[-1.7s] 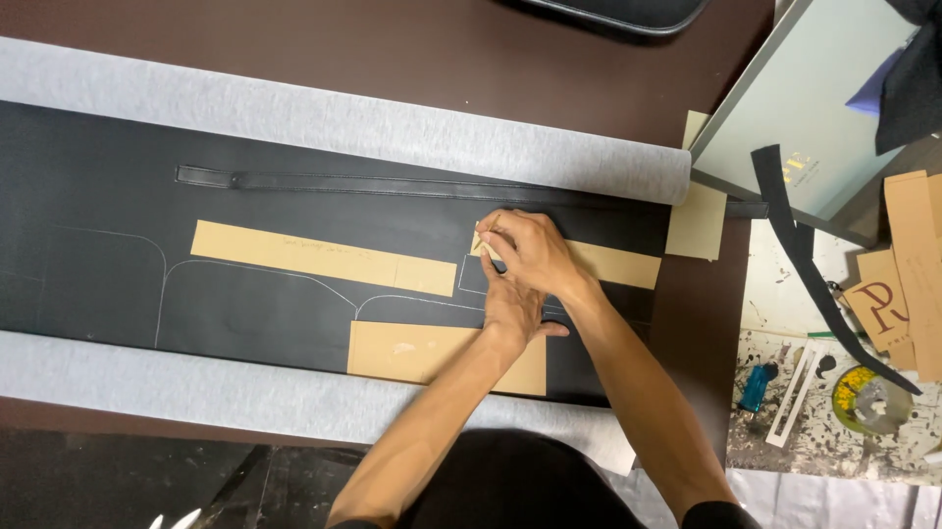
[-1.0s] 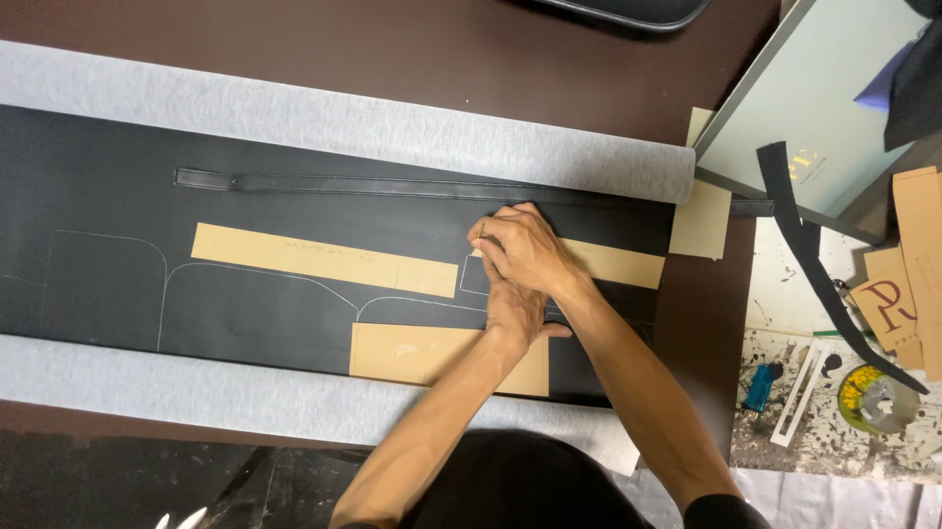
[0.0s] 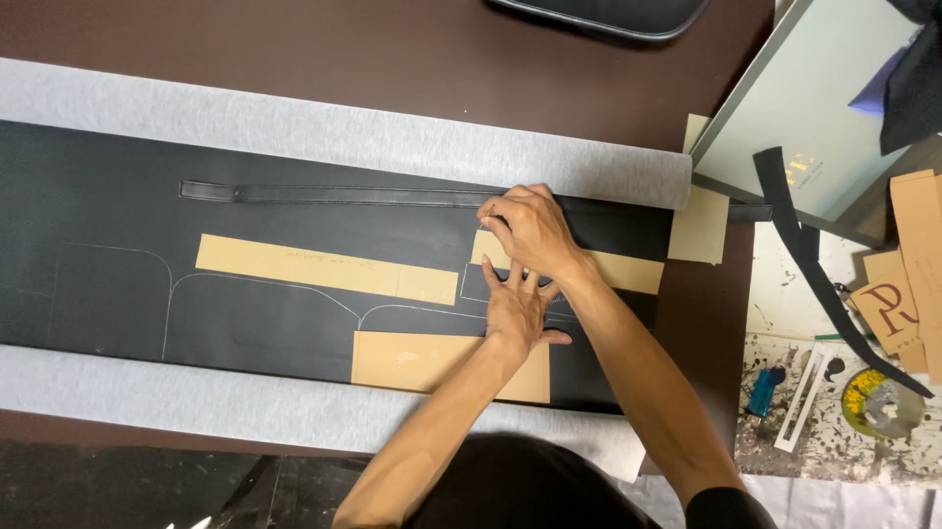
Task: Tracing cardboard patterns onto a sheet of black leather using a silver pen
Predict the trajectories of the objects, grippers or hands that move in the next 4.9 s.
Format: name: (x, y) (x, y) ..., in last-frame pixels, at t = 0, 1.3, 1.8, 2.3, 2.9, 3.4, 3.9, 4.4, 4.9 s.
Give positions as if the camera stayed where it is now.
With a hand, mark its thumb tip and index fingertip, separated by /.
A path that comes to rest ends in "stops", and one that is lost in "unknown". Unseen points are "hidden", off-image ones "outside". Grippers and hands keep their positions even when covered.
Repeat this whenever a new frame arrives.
thin silver marking pen: (487, 219) (647, 298) (651, 297) (637, 247) (602, 244) (700, 263) stops
short narrow cardboard pattern strip: (586, 264) (566, 262) (561, 263) (555, 263) (556, 262) stops
left hand: (569, 341)/(563, 275) (586, 340)/(577, 271) (614, 343)/(624, 279) (609, 319)/(607, 282) (612, 305)/(586, 281) (609, 344)/(635, 282) (611, 308)/(638, 279) stops
right hand: (488, 221)/(484, 220) (646, 276)/(638, 299) (655, 276)/(639, 298) (645, 249)/(639, 238) (608, 242)/(595, 237) (699, 259)/(690, 259) (707, 265)/(698, 262) (708, 267)/(698, 263) (706, 273)/(693, 268)

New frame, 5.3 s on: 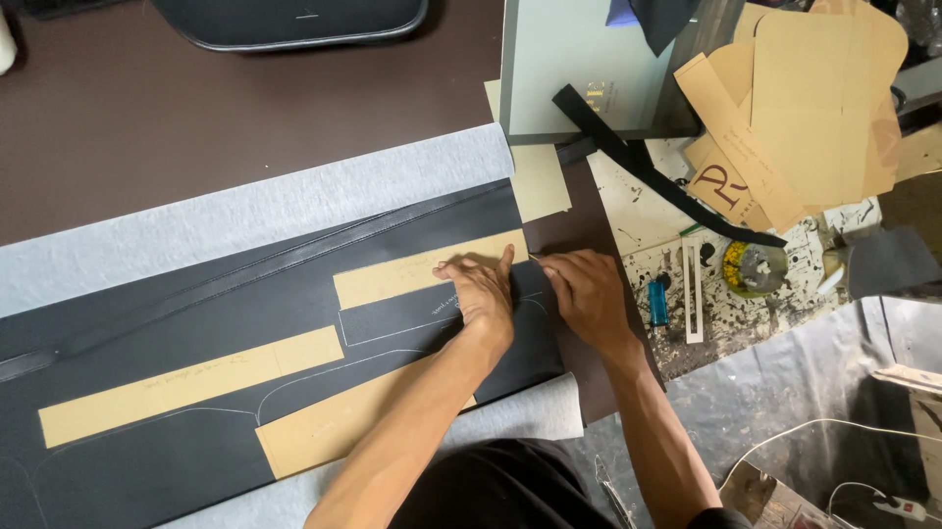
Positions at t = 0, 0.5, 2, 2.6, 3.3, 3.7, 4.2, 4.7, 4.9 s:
thin silver marking pen: (546, 259) (545, 261) (530, 289) (527, 293) (522, 308) (489, 337) (493, 332) (462, 272) (453, 280)
short narrow cardboard pattern strip: (431, 269) (432, 267) (436, 264) (433, 277) (434, 274) (433, 270) (433, 274) (354, 243) (356, 240)
left hand: (488, 284)/(506, 251) (490, 285)/(506, 251) (513, 322)/(466, 253) (373, 308)/(359, 272) (363, 315)/(336, 264) (361, 314)/(344, 273) (358, 315)/(340, 281) (280, 283)/(270, 300) (284, 282)/(269, 302)
right hand: (546, 269)/(538, 262) (547, 272)/(541, 267) (525, 260)/(520, 262) (519, 262)/(520, 270) (535, 292)/(518, 299) (499, 308)/(488, 324) (486, 329)/(497, 326) (439, 279)/(442, 272) (428, 277)/(431, 277)

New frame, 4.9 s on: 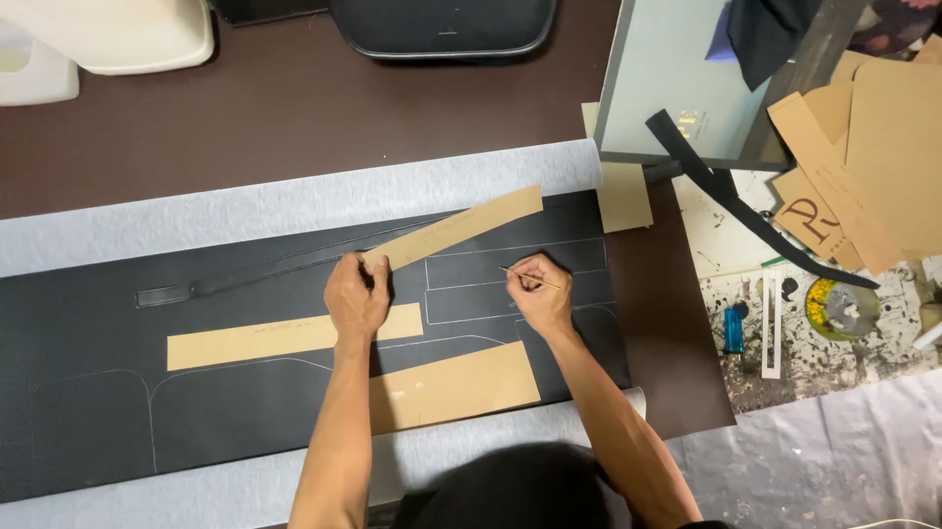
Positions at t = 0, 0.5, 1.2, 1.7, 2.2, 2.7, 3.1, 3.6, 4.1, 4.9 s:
thin silver marking pen: (533, 278) (532, 276) (566, 278) (659, 287) (645, 231) (649, 237) (617, 249) (576, 264) stops
short narrow cardboard pattern strip: (452, 229) (455, 228) (461, 228) (509, 234) (522, 229) (524, 228) (524, 228) (511, 231) stops
long black leather strap: (375, 238) (375, 238) (375, 238) (375, 238) (375, 238) (375, 238) (395, 231) (394, 233) (396, 228) (397, 217)
left hand: (382, 259)/(366, 276) (383, 259)/(368, 273) (378, 265)/(374, 271) (423, 246)/(416, 238) (428, 238)/(429, 236) (411, 243)/(412, 230) (409, 244)/(410, 216) (429, 208)/(406, 174) (445, 226)/(403, 176) (429, 222)/(399, 165)
right hand: (510, 273)/(513, 273) (513, 272)/(515, 271) (543, 273)/(548, 272) (657, 275)/(628, 289) (633, 236)/(626, 260) (633, 245)/(626, 238) (633, 239)/(623, 232) (587, 271)/(572, 234) stops

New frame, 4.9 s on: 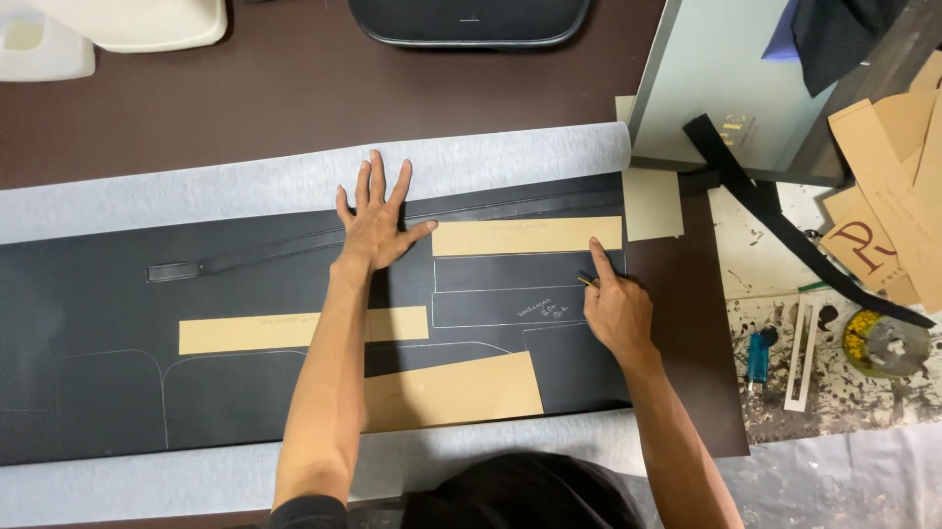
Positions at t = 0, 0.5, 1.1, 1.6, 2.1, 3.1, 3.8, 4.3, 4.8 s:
thin silver marking pen: (587, 282) (586, 281) (637, 258) (603, 279) stops
long black leather strap: (405, 217) (395, 188) (177, 229) stops
left hand: (437, 225)/(409, 163) (427, 181)/(402, 130) (403, 209)/(410, 174) (412, 256)/(439, 237) stops
right hand: (598, 287)/(592, 241) (599, 288)/(590, 241) (631, 269)/(634, 232) (611, 286)/(608, 241) stops

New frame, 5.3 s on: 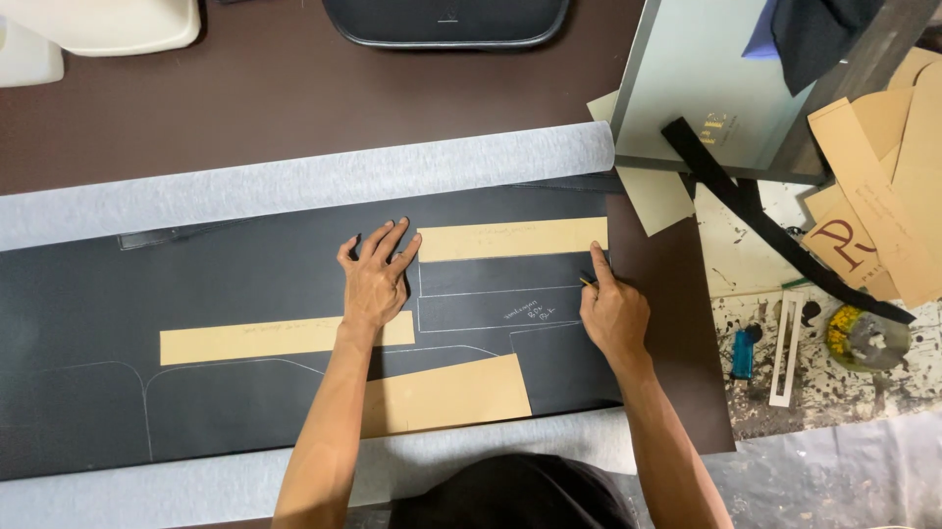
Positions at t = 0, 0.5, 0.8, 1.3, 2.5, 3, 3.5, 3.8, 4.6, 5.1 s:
thin silver marking pen: (586, 282) (587, 283) (584, 284) (585, 284) (585, 282) (586, 284) (587, 281) (599, 233) (410, 250) (410, 235)
left hand: (397, 254)/(423, 242) (491, 283)/(490, 236) (516, 298)/(507, 252) (522, 294)/(508, 248) (532, 299)/(509, 245) (540, 300)/(509, 247) (541, 308)/(524, 244) (536, 309)/(520, 245) (534, 309)/(504, 262) (535, 309)/(511, 253)
right hand: (596, 290)/(594, 245) (595, 290)/(593, 246) (594, 291)/(593, 246) (594, 290)/(593, 245) (594, 288)/(593, 245) (594, 287)/(594, 245) (595, 289)/(593, 246) (595, 234)/(585, 253) (414, 246)/(412, 240) (414, 233)/(412, 229)

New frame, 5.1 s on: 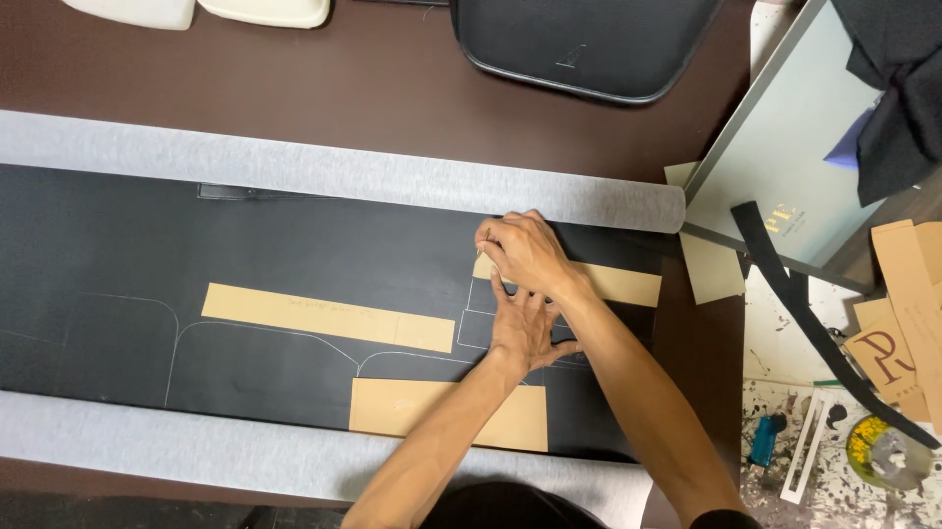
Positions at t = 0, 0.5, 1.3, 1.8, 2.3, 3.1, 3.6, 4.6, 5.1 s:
thin silver marking pen: (480, 250) (484, 234) (670, 272) (693, 278) (693, 285) (651, 267) (684, 275) hidden hidden
short narrow cardboard pattern strip: (577, 279) (581, 278) (566, 276) (570, 276) (564, 276) stops
left hand: (577, 348)/(564, 289) (578, 347)/(570, 285) (586, 346)/(581, 285) (600, 345)/(583, 286) (617, 369)/(616, 277) (611, 369)/(630, 287) (611, 370)/(629, 286) outside unknown
right hand: (485, 248)/(483, 244) (486, 234)/(485, 230) (666, 271)/(667, 264) (687, 275)/(688, 274) (695, 283)/(693, 282) (649, 263)/(646, 259) (684, 272)/(681, 269) (608, 299)/(612, 266) (610, 314)/(619, 296)

